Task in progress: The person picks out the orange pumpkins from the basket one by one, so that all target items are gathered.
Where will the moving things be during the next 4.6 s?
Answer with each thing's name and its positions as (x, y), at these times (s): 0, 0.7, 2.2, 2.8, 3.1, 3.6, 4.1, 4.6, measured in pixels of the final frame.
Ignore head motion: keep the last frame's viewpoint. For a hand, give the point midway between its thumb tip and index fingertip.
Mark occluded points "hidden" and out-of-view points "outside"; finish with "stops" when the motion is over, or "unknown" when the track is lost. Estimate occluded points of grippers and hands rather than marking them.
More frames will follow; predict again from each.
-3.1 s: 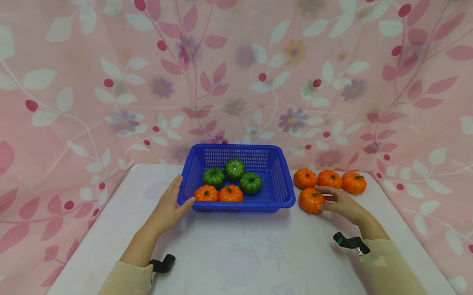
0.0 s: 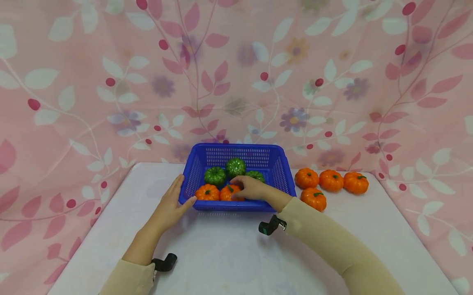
orange toy pumpkin: (231, 194) (231, 193) (282, 175) (320, 184) (334, 190) (342, 195) (343, 200) (340, 200)
right hand: (228, 191) (227, 193) (280, 171) (321, 180) (333, 185) (342, 191) (345, 195) (342, 196)

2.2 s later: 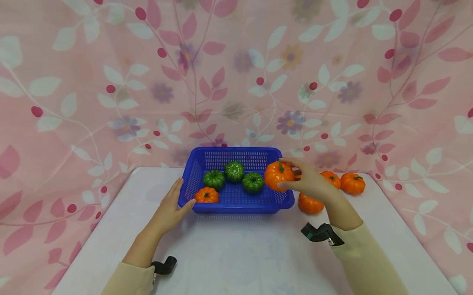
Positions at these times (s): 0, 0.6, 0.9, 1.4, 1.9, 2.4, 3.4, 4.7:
orange toy pumpkin: (279, 176) (316, 184) (330, 190) (339, 195) (340, 200) (337, 201) stops
right hand: (277, 172) (317, 180) (330, 185) (339, 191) (342, 195) (339, 196) (338, 197) (340, 171)

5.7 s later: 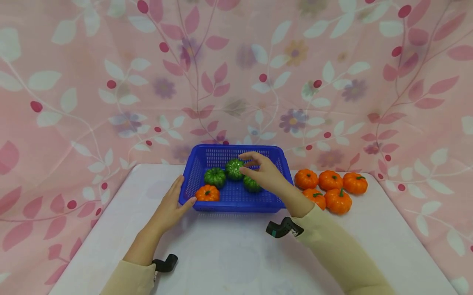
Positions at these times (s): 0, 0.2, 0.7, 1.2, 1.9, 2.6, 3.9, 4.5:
orange toy pumpkin: (207, 195) (207, 195) (207, 195) (207, 195) (208, 195) (207, 194) (222, 182) (256, 173)
right hand: (237, 164) (223, 169) (206, 185) (207, 191) (203, 192) (203, 192) (220, 174) (258, 163)

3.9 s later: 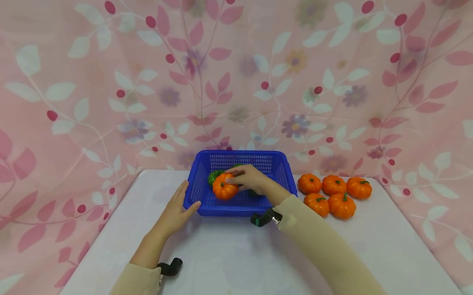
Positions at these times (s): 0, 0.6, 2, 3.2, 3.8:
orange toy pumpkin: (225, 186) (258, 176) (365, 199) (369, 210) hidden
right hand: (223, 178) (260, 167) (375, 193) (378, 203) unknown

